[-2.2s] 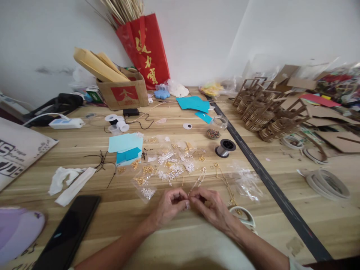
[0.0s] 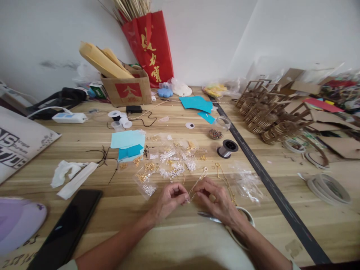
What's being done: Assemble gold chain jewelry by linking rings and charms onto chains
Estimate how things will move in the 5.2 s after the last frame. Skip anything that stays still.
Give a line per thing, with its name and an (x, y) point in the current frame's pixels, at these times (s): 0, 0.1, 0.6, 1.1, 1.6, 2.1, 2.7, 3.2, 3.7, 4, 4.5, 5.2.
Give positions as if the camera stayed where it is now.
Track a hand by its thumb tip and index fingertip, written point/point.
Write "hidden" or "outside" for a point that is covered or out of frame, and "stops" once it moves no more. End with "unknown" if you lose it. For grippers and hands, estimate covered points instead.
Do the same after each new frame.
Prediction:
left hand: (191, 196)/(186, 199) (191, 196)/(186, 199) (192, 201)/(189, 205) (192, 204)/(188, 206) (193, 207)/(188, 207) (190, 207)/(188, 209) (192, 200)/(189, 205) (192, 200)/(188, 205) (193, 202)/(187, 204) (192, 201)/(187, 205) (192, 198)/(188, 205) (191, 198)/(188, 205)
right hand: (198, 193)/(195, 196) (198, 193)/(195, 196) (194, 203)/(189, 204) (192, 201)/(191, 205) (191, 201)/(192, 207) (191, 202)/(192, 207) (203, 197)/(197, 192) (193, 199)/(190, 202) (193, 199)/(191, 204) (193, 199)/(191, 205) (193, 199)/(192, 204) (191, 203)/(190, 206)

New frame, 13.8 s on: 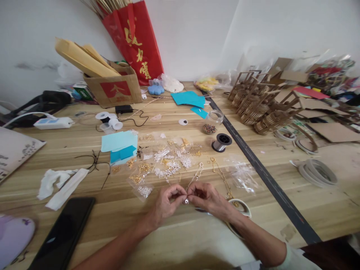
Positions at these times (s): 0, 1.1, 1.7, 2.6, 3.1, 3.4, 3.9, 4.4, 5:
small beaded jewelry charm: (187, 201) (185, 192) (185, 194) (184, 198) stops
left hand: (185, 196)/(185, 199) (182, 188)/(182, 191) (184, 193)/(177, 195) (186, 201)/(184, 201) (184, 201)/(184, 200) (183, 200)/(183, 199) (184, 199)/(184, 202) (185, 196)/(184, 200) (186, 196)/(185, 198)
right hand: (186, 198)/(190, 201) (191, 192)/(194, 197) (189, 194)/(191, 199) (189, 202)/(182, 202) (188, 200)/(187, 203) (187, 201)/(186, 204) (187, 202)/(186, 205) (188, 198)/(183, 198) (187, 198)/(186, 198)

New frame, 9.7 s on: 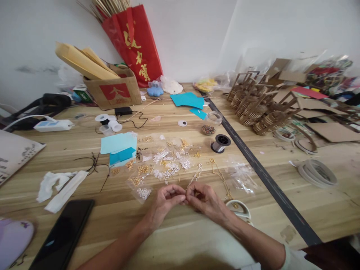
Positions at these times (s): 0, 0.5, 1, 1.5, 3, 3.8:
right hand: (186, 197)/(188, 202) (185, 198)/(190, 202) (186, 197)/(189, 202) (187, 194)/(189, 201) (189, 202)/(178, 194) (187, 198)/(182, 195)

